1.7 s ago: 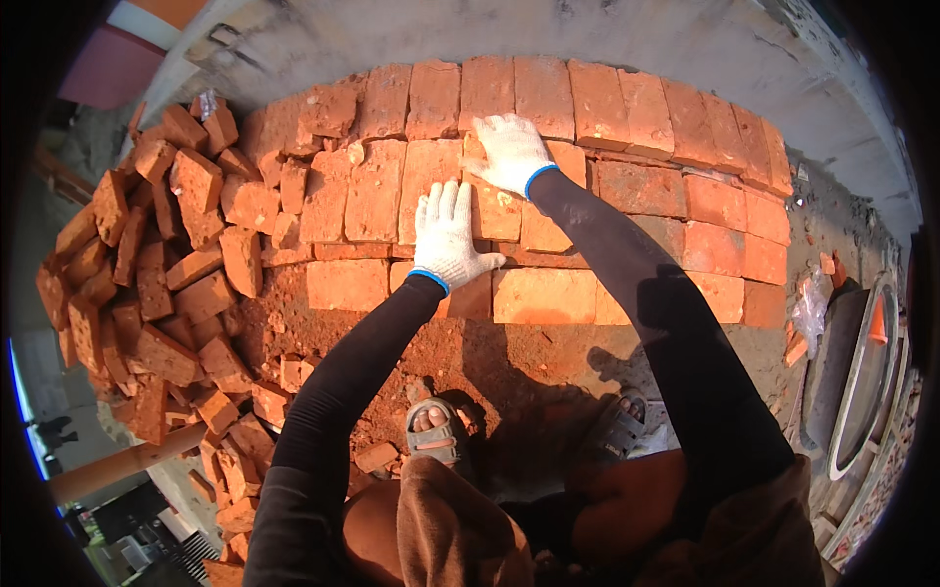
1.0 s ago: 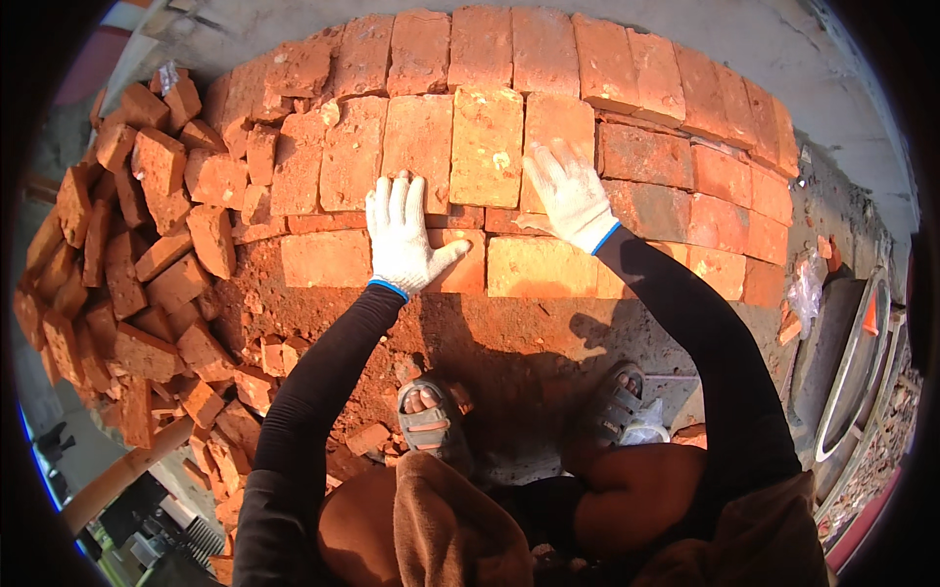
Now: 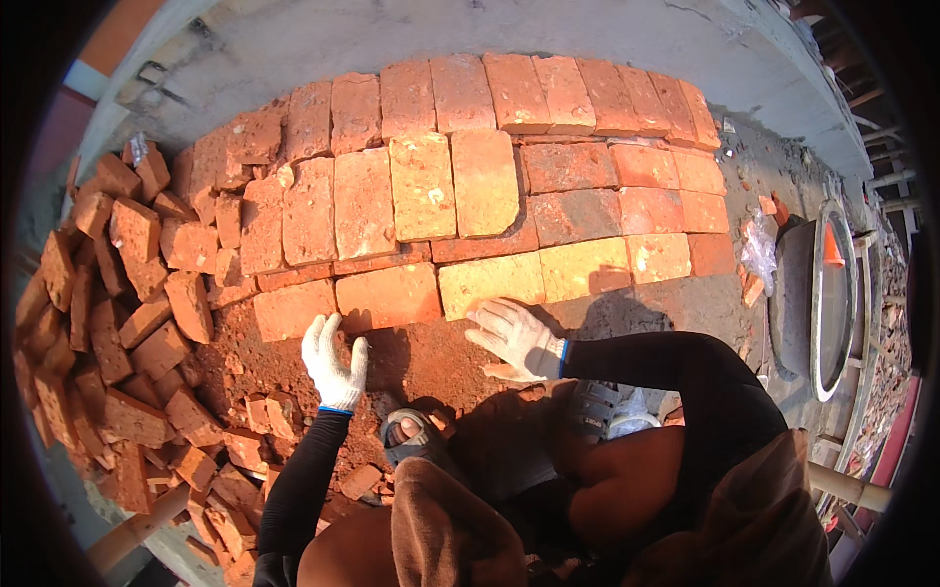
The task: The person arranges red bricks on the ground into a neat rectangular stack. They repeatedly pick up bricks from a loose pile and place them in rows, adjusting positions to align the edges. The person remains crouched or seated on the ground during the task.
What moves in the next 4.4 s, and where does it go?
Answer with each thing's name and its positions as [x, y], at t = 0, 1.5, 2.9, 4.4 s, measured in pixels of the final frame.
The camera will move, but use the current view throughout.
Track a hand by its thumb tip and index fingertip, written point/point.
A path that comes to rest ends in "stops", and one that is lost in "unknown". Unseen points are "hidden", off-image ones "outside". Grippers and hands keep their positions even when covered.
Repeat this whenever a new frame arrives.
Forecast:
red brick with pale flecks: [188, 305] [190, 329] [528, 166] hidden
red brick: [192, 247] [192, 247] [192, 247] [188, 292]
left hand: [358, 341]/[334, 317] [201, 316]/[159, 324] [437, 349]/[413, 329] [217, 291]/[192, 318]
right hand: [493, 370]/[471, 334] [489, 248]/[482, 185] [510, 191]/[562, 155] [407, 229]/[370, 186]

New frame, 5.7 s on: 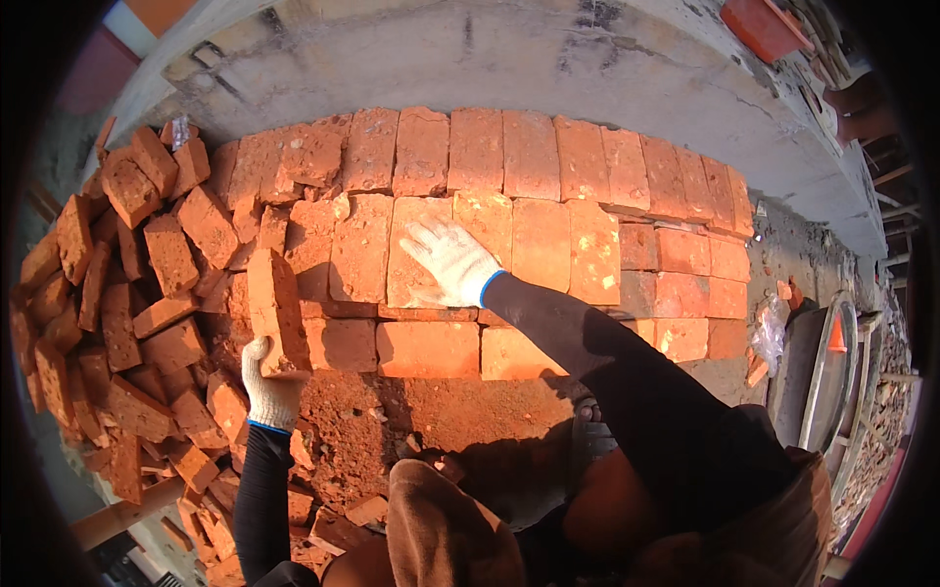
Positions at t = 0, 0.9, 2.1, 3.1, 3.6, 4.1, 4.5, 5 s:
red brick: [276, 308] [658, 289] [636, 300] [624, 238] [643, 245] [640, 253] stops
left hand: [256, 338]/[272, 330] [576, 410]/[555, 382] [552, 433]/[536, 402] [549, 428]/[530, 398] [541, 435]/[514, 401] [546, 367]/[500, 330] [246, 268]/[190, 279] [199, 268]/[151, 270]
right hand: [418, 289]/[407, 238] [638, 327]/[679, 285] [617, 329]/[665, 291] [605, 234]/[652, 222] [598, 272]/[627, 241] [559, 237]/[573, 197] [550, 263]/[547, 219] [546, 277]/[546, 226]

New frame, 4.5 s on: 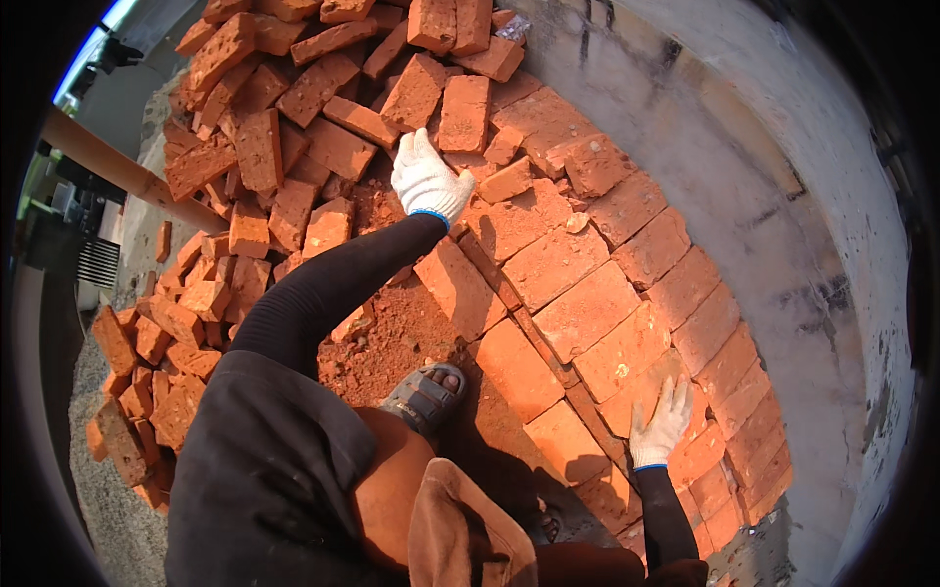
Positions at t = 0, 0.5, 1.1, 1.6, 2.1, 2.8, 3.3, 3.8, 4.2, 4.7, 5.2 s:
red brick: [414, 92] [419, 87] [559, 224] [654, 487] [695, 519] [708, 514] [709, 486] stops
red brick: [464, 113] [464, 113] [464, 113] [464, 113] [464, 113] [464, 113] [464, 113] [464, 113] [469, 103] [466, 100] [434, 120]
left hand: [469, 175]/[422, 130] [422, 126]/[387, 84] [539, 174]/[540, 201] [622, 476]/[652, 424] [603, 379]/[646, 340] unknown
right hand: [640, 405]/[672, 378] [628, 411]/[665, 382] [692, 486]/[695, 488] [663, 487]/[655, 467] [678, 505]/[706, 516] [698, 514]/[717, 540] [685, 476]/[721, 487] [692, 481]/[720, 486] [701, 483]/[726, 488] [696, 489]/[724, 492] [692, 425]/[735, 410]

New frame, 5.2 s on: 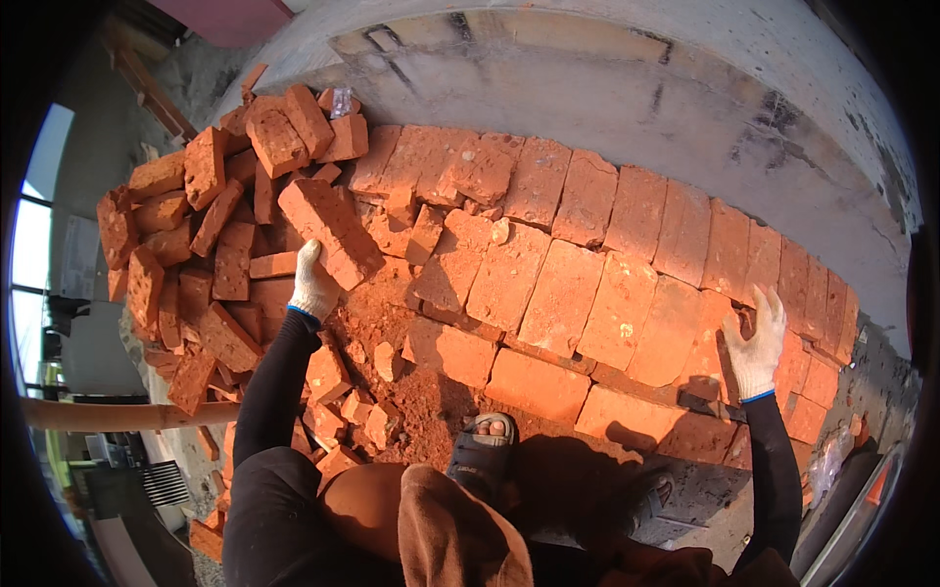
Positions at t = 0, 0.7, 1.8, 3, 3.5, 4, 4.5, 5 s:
red brick: [331, 232] [794, 393] [801, 374] [806, 388] stops
red brick: [273, 266] hidden hidden [289, 266] [342, 299] [689, 338] [826, 393] [816, 386]
left hand: [314, 242]/[331, 233] [577, 343]/[574, 268] [542, 351]/[541, 274] [295, 249]/[300, 271] [320, 304]/[328, 311] [635, 369]/[633, 334] [590, 365]/[612, 292] [584, 365]/[612, 292]
right hand: [727, 328]/[758, 287] [750, 403]/[790, 384] [777, 395]/[802, 394] [606, 348]/[613, 299] [596, 343]/[608, 297] [642, 386]/[703, 350] [801, 413]/[831, 401] [814, 398]/[819, 398]

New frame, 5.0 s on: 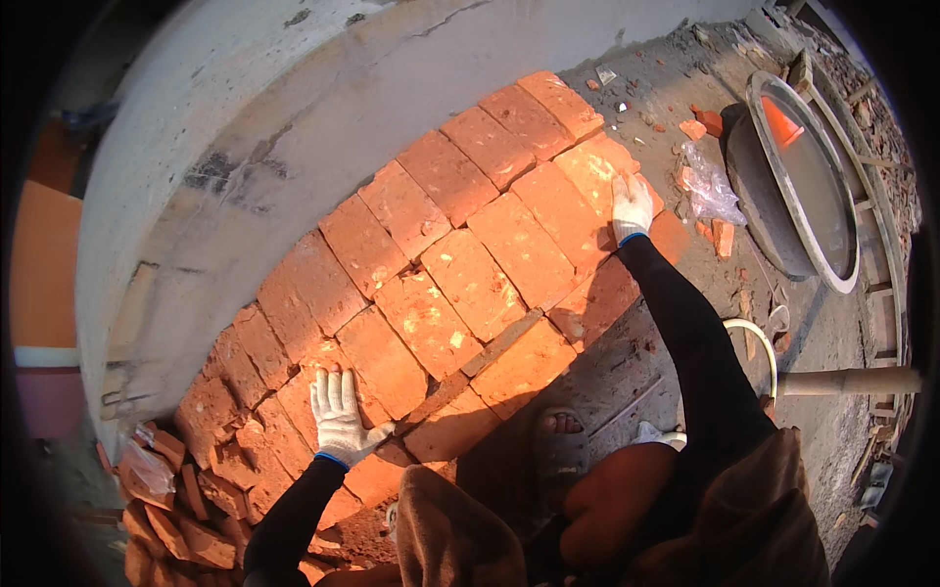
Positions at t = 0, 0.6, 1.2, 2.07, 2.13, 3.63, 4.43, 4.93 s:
red brick: [188, 555] [188, 555] [209, 530] [329, 399] [332, 396] [624, 160] hidden hidden
left hand: [391, 427]/[345, 370] [224, 483]/[207, 510] [229, 525]/[229, 547] [355, 458]/[308, 437] [361, 459]/[305, 429] [366, 457]/[299, 433] [284, 467]/[247, 481] [233, 474]/[237, 468]
right hand: [616, 180]/[623, 171] [404, 401]/[353, 393] [380, 428]/[338, 409] [368, 402]/[340, 333] [367, 402]/[336, 334] [665, 173]/[676, 173] [318, 367]/[283, 336] [242, 413]/[207, 362]

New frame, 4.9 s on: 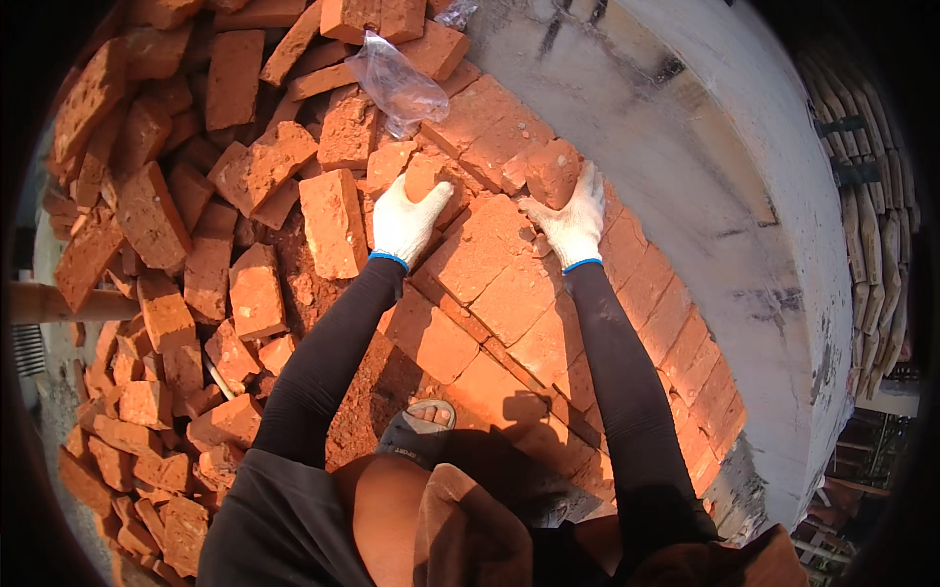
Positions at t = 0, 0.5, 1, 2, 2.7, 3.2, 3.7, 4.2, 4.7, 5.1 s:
broken half brick: [554, 173] [284, 368] hidden hidden hidden hidden hidden hidden hidden hidden
clear plastic bag: [399, 85] [399, 85] [399, 85] [399, 85] [399, 85] [399, 85] [382, 72] [598, 400] hidden hidden
left hand: [449, 187]/[428, 175] [151, 300]/[115, 333] [532, 185]/[505, 149] [136, 348]/[130, 357] [362, 262]/[309, 215] [404, 181]/[379, 149] [427, 92]/[367, 99] [567, 410]/[572, 377] [360, 227]/[289, 226] [317, 240]/[320, 237]
right hand: [524, 201]/[588, 164] [278, 391]/[293, 311] [561, 217]/[589, 207] [469, 251]/[518, 236] [388, 362]/[391, 334] [433, 390]/[440, 365] [454, 408]/[465, 390] [601, 399]/[602, 395] [655, 547]/[667, 545] [640, 457]/[655, 431]

